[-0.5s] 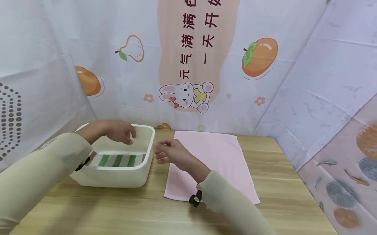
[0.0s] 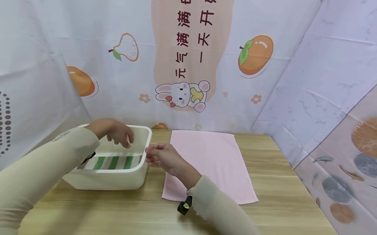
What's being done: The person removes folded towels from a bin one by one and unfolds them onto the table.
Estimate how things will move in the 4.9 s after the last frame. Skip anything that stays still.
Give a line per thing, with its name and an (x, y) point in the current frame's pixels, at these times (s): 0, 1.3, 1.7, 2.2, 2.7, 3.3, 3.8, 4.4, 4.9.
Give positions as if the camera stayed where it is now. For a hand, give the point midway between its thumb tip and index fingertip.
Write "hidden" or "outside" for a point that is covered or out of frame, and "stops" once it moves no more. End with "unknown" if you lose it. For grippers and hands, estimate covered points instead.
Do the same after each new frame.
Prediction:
green, white and brown striped towel: (112, 163) (112, 163) (114, 163) (114, 163) (114, 162) (113, 162) (111, 159) (109, 151) (107, 137)
left hand: (128, 148) (127, 161) (126, 162) (124, 164) (124, 165) (123, 160) (122, 152) (113, 137) (109, 121)

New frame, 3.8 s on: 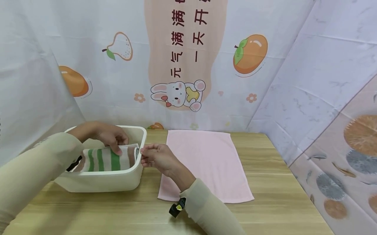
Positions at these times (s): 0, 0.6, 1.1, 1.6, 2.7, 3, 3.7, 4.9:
green, white and brown striped towel: (105, 161) (103, 152) (101, 138) (103, 119) (137, 93) (154, 105) (195, 134) (189, 168)
left hand: (117, 153) (107, 138) (103, 122) (104, 92) (127, 58) (148, 71) (192, 101) (180, 142)
right hand: (137, 152) (136, 153) (136, 153) (137, 153) (171, 149) (189, 151) (214, 151) (217, 153)

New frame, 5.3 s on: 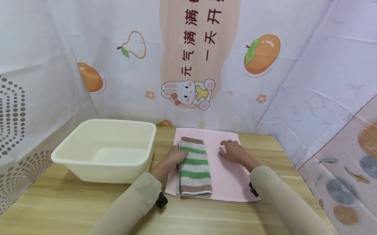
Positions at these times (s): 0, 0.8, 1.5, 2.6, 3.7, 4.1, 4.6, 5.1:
green, white and brown striped towel: (194, 165) (193, 165) (188, 167) (188, 168) (202, 169) stops
left hand: (183, 152) (181, 156) (172, 160) (172, 165) stops
right hand: (219, 150) (200, 156) (195, 152) (194, 161) (224, 165) (202, 161) (176, 164) (175, 166)

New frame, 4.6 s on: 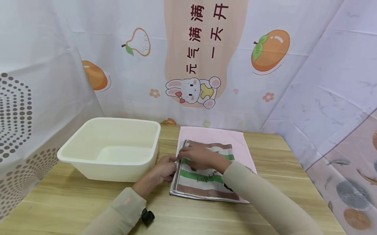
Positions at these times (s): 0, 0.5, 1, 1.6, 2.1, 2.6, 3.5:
green, white and brown striped towel: (207, 170) (207, 170) (207, 170) (208, 170) (209, 169) (224, 170) hidden
right hand: (181, 163) (179, 165) (181, 167) (201, 166) (231, 163) (268, 167) unknown

